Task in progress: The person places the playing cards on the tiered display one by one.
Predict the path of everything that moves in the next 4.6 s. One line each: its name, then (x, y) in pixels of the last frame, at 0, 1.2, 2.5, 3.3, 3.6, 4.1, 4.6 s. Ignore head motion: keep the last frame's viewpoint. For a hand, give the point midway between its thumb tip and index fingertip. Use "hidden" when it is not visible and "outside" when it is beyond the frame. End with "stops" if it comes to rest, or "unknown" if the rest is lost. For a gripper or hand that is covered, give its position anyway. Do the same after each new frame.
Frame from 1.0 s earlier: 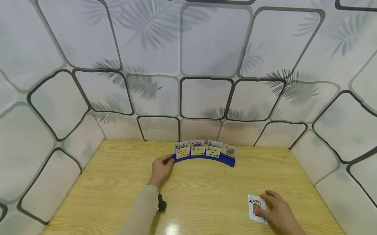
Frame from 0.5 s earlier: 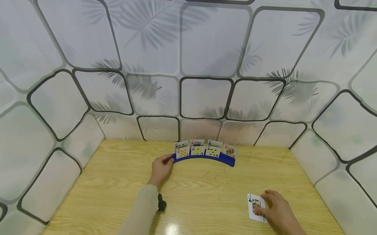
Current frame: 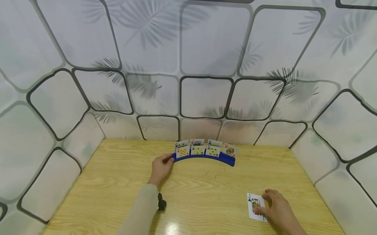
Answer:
king of clubs playing card: (257, 208) (252, 188) (232, 158) (230, 157) stops
right hand: (257, 202) (254, 179) (237, 156) (234, 155) stops

